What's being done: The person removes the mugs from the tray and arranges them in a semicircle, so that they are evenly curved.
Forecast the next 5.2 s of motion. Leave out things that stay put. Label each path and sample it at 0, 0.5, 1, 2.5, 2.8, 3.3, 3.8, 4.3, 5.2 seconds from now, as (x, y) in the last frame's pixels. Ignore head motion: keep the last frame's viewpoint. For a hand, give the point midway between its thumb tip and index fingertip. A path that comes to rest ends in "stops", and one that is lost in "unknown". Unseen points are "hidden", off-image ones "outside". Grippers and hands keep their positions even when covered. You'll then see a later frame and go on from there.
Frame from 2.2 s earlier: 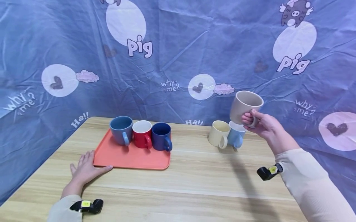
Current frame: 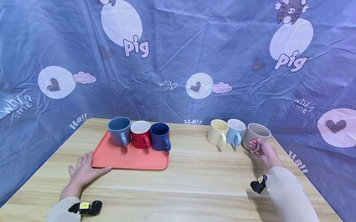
right hand: (260, 140) (259, 140) (259, 140) (269, 121) (254, 116) (229, 115) (211, 121) (195, 128) (175, 138)

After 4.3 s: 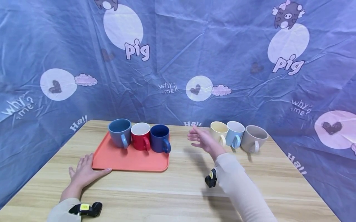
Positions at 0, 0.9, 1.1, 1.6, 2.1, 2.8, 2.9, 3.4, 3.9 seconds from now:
navy blue mug: (160, 138) (160, 138) (160, 138) (160, 138) (160, 138) (159, 138) (160, 138) (167, 133) (183, 131)
right hand: (194, 129) (174, 139) (172, 140) (167, 142) (165, 143) (165, 144) (165, 144) (173, 139) (190, 137)

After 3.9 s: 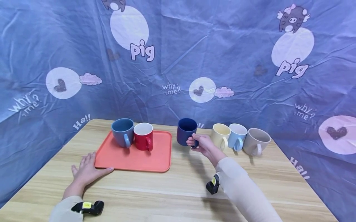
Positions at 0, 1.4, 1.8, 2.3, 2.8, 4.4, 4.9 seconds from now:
navy blue mug: (186, 132) (204, 141) stops
right hand: (193, 138) (212, 145) (213, 146) (213, 145) (216, 145) (186, 135) (172, 138)

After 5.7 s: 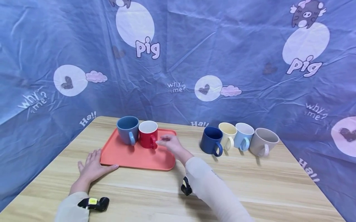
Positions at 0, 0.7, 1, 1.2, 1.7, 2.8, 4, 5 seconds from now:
red mug with white inside: (149, 134) (148, 134) (148, 134) (148, 134) (149, 136) (151, 142) (185, 133) (234, 128)
right hand: (161, 141) (152, 140) (152, 139) (152, 139) (152, 141) (154, 149) (192, 142) (244, 136)

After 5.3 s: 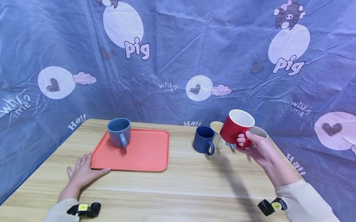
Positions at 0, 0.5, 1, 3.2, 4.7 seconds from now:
red mug with white inside: (237, 127) (261, 133) (278, 138) (272, 153) (271, 155)
right hand: (248, 135) (273, 141) (291, 144) (278, 156) (294, 158)

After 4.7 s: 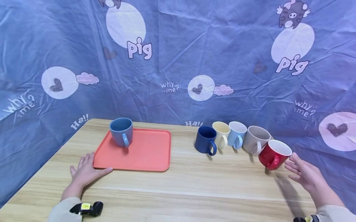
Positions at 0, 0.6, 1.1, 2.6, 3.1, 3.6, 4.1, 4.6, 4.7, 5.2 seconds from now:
right hand: (298, 159) (284, 137) (256, 127) (184, 123) (165, 127) (148, 131) (135, 133) (130, 134) stops

